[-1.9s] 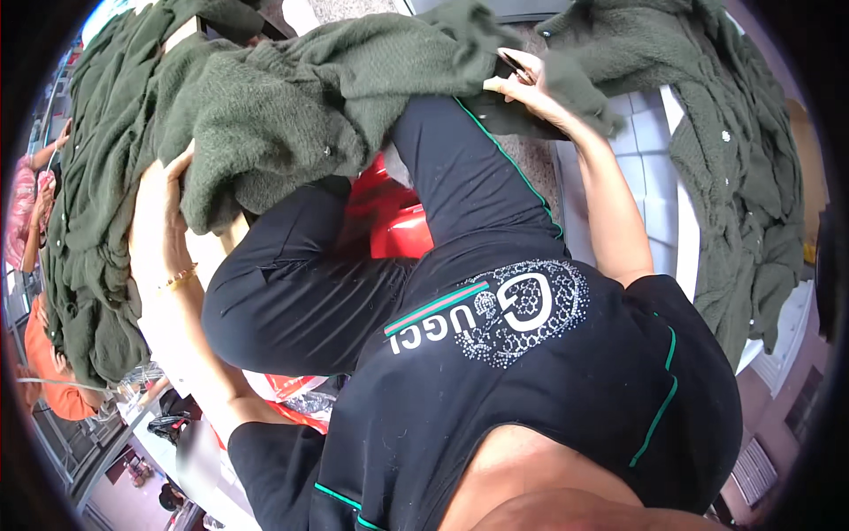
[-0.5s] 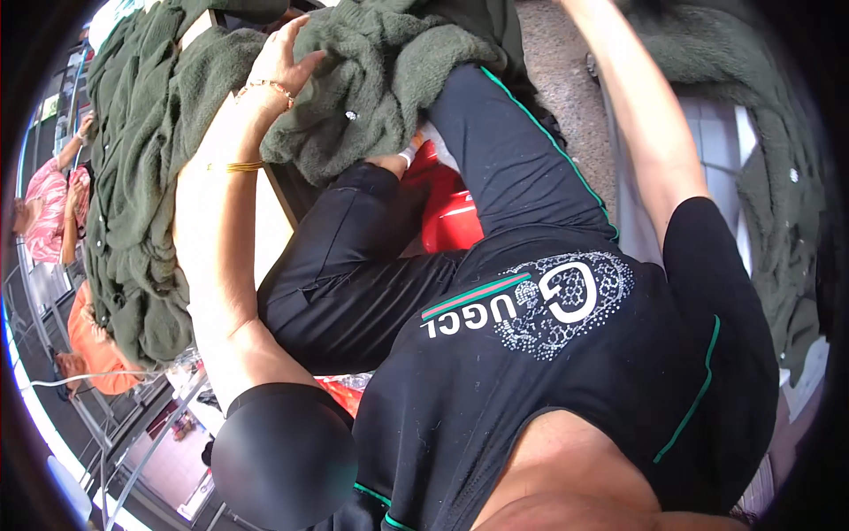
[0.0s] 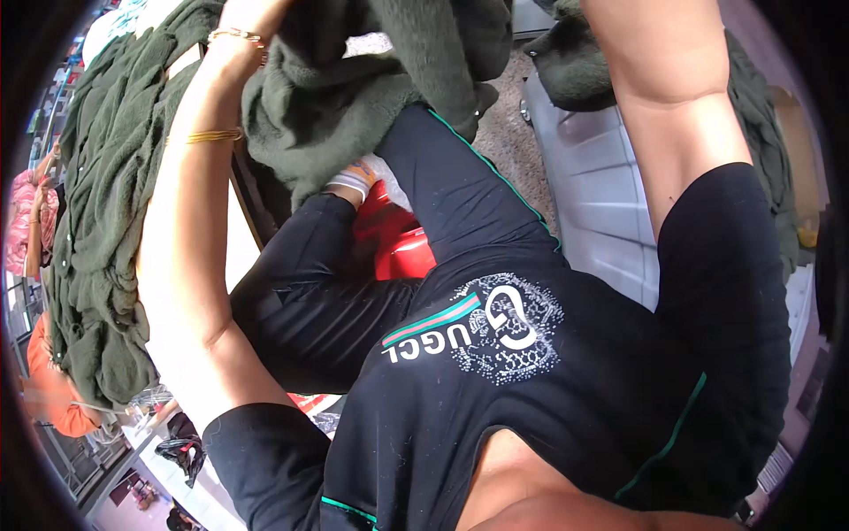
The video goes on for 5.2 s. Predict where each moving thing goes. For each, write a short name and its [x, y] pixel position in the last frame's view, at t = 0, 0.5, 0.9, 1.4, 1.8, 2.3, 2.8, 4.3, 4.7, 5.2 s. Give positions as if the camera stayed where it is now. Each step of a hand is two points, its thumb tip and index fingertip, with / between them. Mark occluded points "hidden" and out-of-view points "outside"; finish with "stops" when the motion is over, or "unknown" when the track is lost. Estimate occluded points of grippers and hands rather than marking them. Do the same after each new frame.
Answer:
dark green fuzzy cardigan with jeweled buttons: [365, 73] [259, 117] [415, 203] [418, 196] [443, 168] [417, 176] [405, 158] [360, 147] [373, 142] [391, 145]
small black thread snips: hidden hidden hidden [464, 120] [419, 245] [472, 95] hidden [372, 20] [413, 13] [453, 24]
left hand: outside [95, 173]/[132, 157] [405, 311]/[426, 275] [395, 104]/[385, 96] [420, 129]/[417, 134] [402, 88]/[403, 95] [282, 174]/[294, 143] [304, 91]/[324, 90] [321, 134]/[331, 100] [309, 119]/[330, 107]

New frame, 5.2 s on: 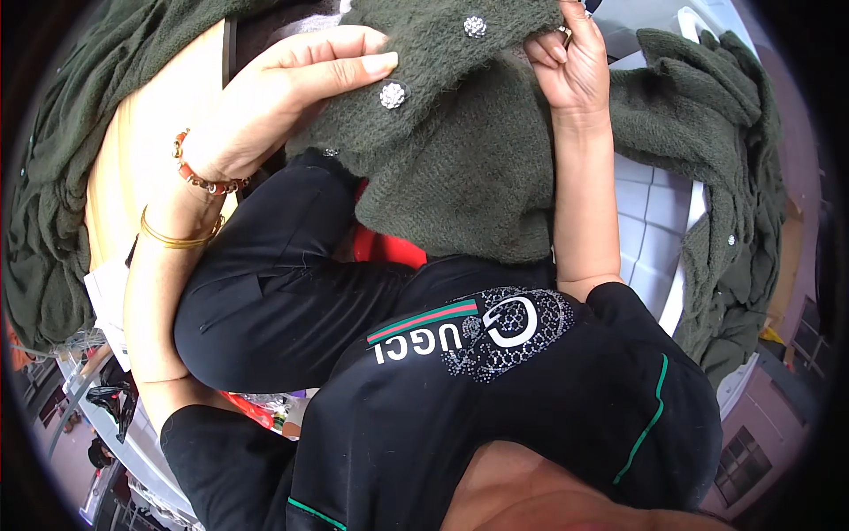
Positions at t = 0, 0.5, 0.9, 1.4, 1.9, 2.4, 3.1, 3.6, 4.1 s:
dark green fuzzy cardigan with jeweled buttons: [451, 133] [453, 137] [447, 139] [425, 128] [414, 141] [406, 153] [412, 165] [422, 164] [425, 173]
small black thread snips: [568, 29] [562, 32] [562, 29] [503, 8] [433, 26] [376, 31] [359, 53] [359, 51] [366, 69]
left hand: [376, 65]/[402, 58] [381, 64]/[413, 47] [372, 67]/[388, 72] [313, 6]/outside outside outside outside [325, 4]/[339, 0] [332, 9]/[348, 5]
right hand: outside [581, 5]/[577, 9] outside [476, 17]/outside [385, 50]/outside [383, 54]/[355, 20] [370, 71]/[345, 50] [390, 53]/[351, 60] [375, 58]/[347, 77]

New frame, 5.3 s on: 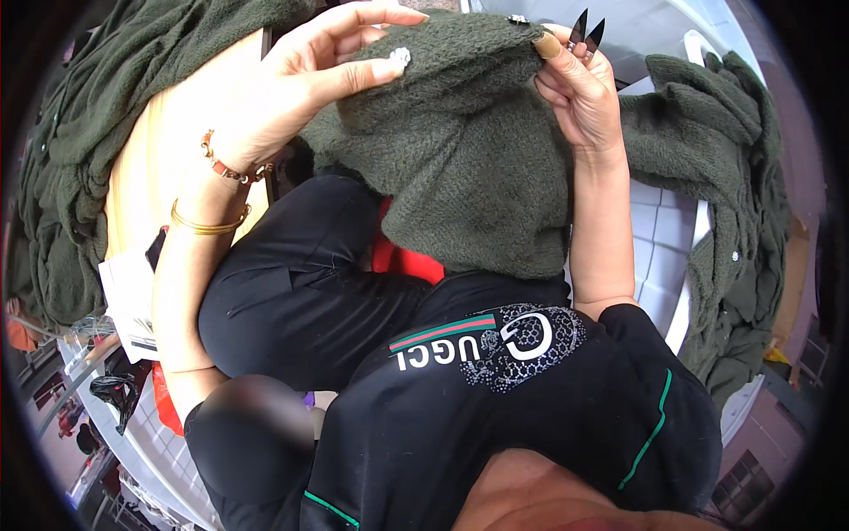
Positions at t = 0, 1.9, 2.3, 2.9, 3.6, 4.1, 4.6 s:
dark green fuzzy cardigan with jeweled buttons: [458, 146] [300, 52] [143, 69] [126, 148] [126, 148] [126, 148] hidden
dark green fuzzy cardigan with jeweled buttons: hidden [352, 150] [352, 150] [403, 94] [278, 115] outside [457, 18]
left hand: [399, 72]/[425, 30] outside unknown

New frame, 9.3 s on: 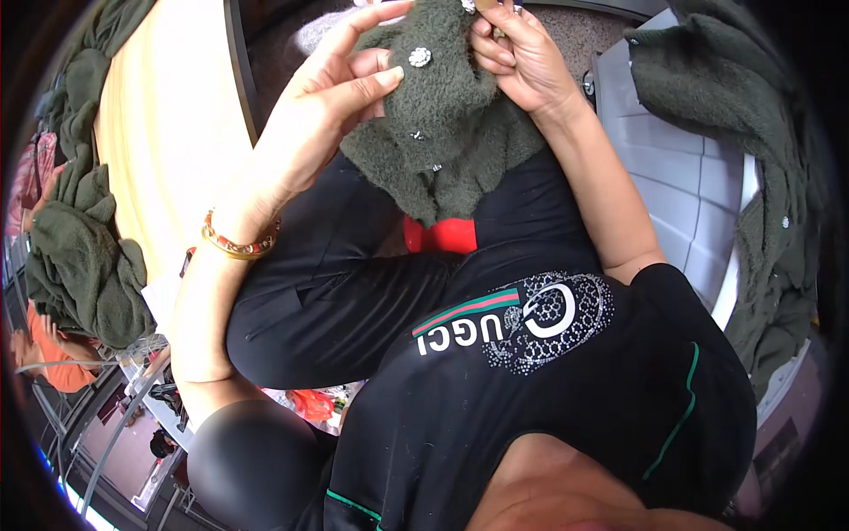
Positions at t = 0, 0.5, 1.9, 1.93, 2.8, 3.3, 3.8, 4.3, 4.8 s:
dark green fuzzy cardigan with jeweled buttons: [444, 119] [449, 111] [418, 138] [422, 134] [389, 167] [394, 154] [388, 172] [411, 159] [428, 140]
small black thread snips: [501, 24] [597, 4] [460, 51] [460, 50] [453, 63] [457, 58] [448, 75] [458, 59] [505, 15]
left hand: [396, 71]/[410, 24] [402, 56]/[423, 38] [394, 31]/[397, 22] [398, 29]/[401, 22] [366, 63]/[381, 56] [371, 53]/[377, 51] [367, 75]/[373, 67] [403, 27]/[414, 36] [385, 21]/[409, 34]
right hand: outside/[481, 8] [576, 17]/[549, 7] [465, 74]/[437, 39] [463, 72]/[436, 38] [458, 76]/[429, 46] [453, 78]/[427, 43] [456, 81]/[424, 59] [456, 78]/[436, 42] [469, 36]/[460, 24]

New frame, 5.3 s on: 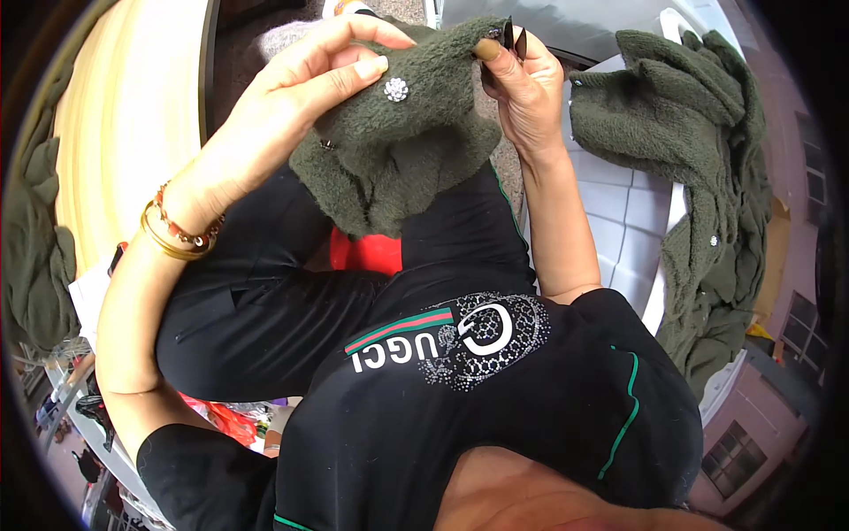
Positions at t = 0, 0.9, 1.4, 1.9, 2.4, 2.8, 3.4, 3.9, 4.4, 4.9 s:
dark green fuzzy cardigan with jeweled buttons: [398, 133] [394, 131] [394, 127] [391, 144] [380, 153] [375, 156] [392, 141] stops
small black thread snips: [513, 42] [485, 63] [485, 52] [424, 61] [415, 79] [433, 77] [508, 39] [495, 38] [507, 47] [515, 52]
left hand: [376, 65]/[406, 53] [353, 32]/[367, 26] [354, 31]/[368, 25] [363, 34]/[382, 30] [359, 58]/[375, 57] outside/[362, 12] [372, 82]/[396, 43] [382, 96]/[406, 49] [366, 68]/[372, 56] [367, 45]/[374, 47]
right hand: [482, 46]/[474, 39] [466, 76]/[457, 68] [484, 68]/[470, 37] [431, 82]/[410, 48] [424, 97]/[399, 62] [408, 78]/[392, 45] [480, 43]/[466, 36] [463, 46]/[445, 37] [478, 56]/[457, 48] [494, 63]/[487, 42]

